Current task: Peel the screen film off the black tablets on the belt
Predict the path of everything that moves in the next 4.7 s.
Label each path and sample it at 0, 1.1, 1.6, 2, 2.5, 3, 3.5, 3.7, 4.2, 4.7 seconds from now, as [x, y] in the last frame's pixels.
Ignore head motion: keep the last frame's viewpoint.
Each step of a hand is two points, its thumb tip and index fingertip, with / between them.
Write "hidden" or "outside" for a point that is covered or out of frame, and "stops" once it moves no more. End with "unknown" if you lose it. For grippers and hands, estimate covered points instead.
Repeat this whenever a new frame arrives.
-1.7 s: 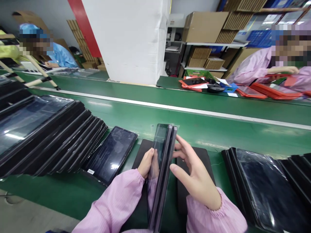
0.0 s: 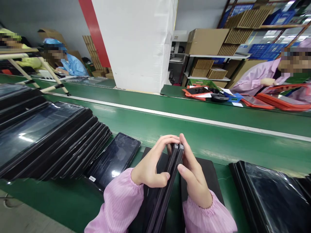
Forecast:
dark grey tablet with clear film: [162, 184] [159, 188] [161, 186] [160, 194] [163, 171] [165, 178] [167, 178] [168, 180] [170, 193] [173, 204]
dark grey tablet with clear film: [170, 186] [167, 190] [172, 185] [173, 193] [172, 171] [176, 176] [178, 176] [179, 178] [186, 193] [189, 204]
left hand: [176, 178]/[182, 143] [172, 169]/[174, 151] [157, 153]/[164, 143] unknown
right hand: [178, 162]/[182, 137] [172, 172]/[175, 142] [158, 178]/[174, 142] [154, 208]/[169, 161] [165, 226]/[172, 150] [179, 208]/[177, 155] [176, 225]/[175, 158] [179, 230]/[180, 160] [188, 202]/[178, 168] [198, 211]/[182, 179]

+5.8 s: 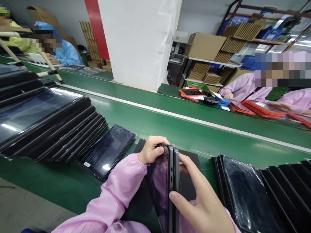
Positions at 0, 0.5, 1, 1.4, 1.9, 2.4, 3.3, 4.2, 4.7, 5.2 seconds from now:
dark grey tablet with clear film: [163, 185] [165, 183] [153, 169] [144, 159] [145, 159] [146, 159] [151, 158] stops
dark grey tablet with clear film: [176, 185] [180, 184] [163, 167] [151, 158] [153, 158] [154, 158] [161, 156] stops
left hand: [164, 149]/[168, 152] [161, 149]/[168, 148] [146, 122]/[152, 126] [146, 120]/[149, 126] [147, 120]/[149, 127] [148, 120]/[148, 127] [151, 123]/[152, 127] [153, 124]/[152, 127] stops
right hand: [172, 185]/[174, 153] [165, 185]/[164, 155] [152, 196]/[160, 157] [148, 194]/[144, 161] [156, 198]/[146, 162] [155, 199]/[146, 166] [168, 196]/[165, 173] [169, 196]/[165, 176] [169, 198]/[166, 179] [169, 199]/[166, 181]

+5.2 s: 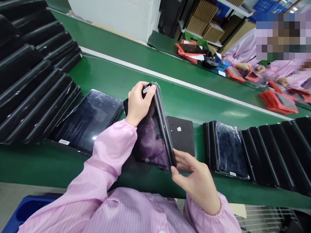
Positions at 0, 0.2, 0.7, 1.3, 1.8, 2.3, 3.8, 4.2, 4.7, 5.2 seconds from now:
dark grey tablet with clear film: [153, 129] [153, 128] [152, 129] [152, 129] [148, 139] [148, 139] [154, 165] [164, 156] [169, 161] [173, 164]
dark grey tablet with clear film: [166, 127] [167, 126] [166, 126] [165, 128] [159, 137] [158, 137] [165, 164] [175, 156] [182, 161] [188, 164]
left hand: [153, 85]/[151, 90] [153, 85]/[151, 90] [151, 85]/[150, 90] [152, 84]/[151, 90] [153, 80]/[156, 90] [153, 79]/[158, 89] [165, 99]/[174, 105] [177, 107]/[179, 113] [184, 118]/[184, 119] [189, 126]/[188, 125]
right hand: [174, 167]/[170, 151] [174, 168]/[170, 150] [171, 171]/[170, 146] [168, 171]/[167, 150] [161, 171]/[156, 162] [159, 168]/[156, 164] [169, 137]/[174, 124] [173, 142]/[182, 130] [189, 141]/[187, 139] [198, 143]/[194, 146]

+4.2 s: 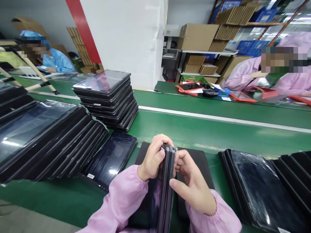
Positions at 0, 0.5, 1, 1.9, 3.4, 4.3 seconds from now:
dark grey tablet with clear film: [160, 189] [161, 193] [164, 195] [159, 163] hidden hidden
dark grey tablet with clear film: [169, 189] [172, 193] [176, 197] [171, 157] [173, 192] [161, 196]
left hand: [164, 149]/[172, 149] [167, 157]/[175, 155] [170, 163]/[177, 161] [139, 127]/[149, 131] [154, 187]/[162, 180] [150, 214]/[153, 193]
right hand: [168, 175]/[173, 165] [173, 174]/[178, 173] [178, 176]/[184, 179] [159, 191]/[157, 175] [184, 184]/[185, 172] [177, 186]/[176, 179]

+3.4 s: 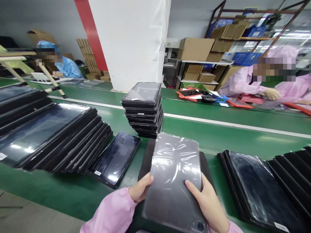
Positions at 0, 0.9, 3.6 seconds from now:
dark grey tablet with clear film: [175, 184] [164, 191] [170, 169]
tall stack of black tablets: [143, 109] [143, 109] [197, 115]
left hand: [158, 179]/[165, 175] [154, 208]/[156, 191] [172, 111]/[177, 109]
right hand: [185, 178]/[186, 170] [179, 182]/[177, 177] [216, 120]/[203, 117]

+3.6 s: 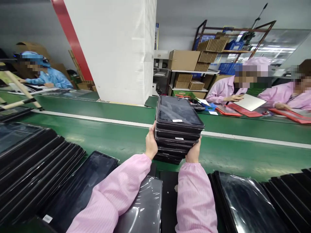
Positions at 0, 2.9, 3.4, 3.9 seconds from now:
dark grey tablet with clear film: [142, 207] [150, 189] [147, 186] [148, 203]
tall stack of black tablets: [177, 129] [213, 138] stops
left hand: [148, 126]/[157, 122] [133, 202]/[131, 192] [126, 191]/[130, 194] [132, 203]/[133, 194]

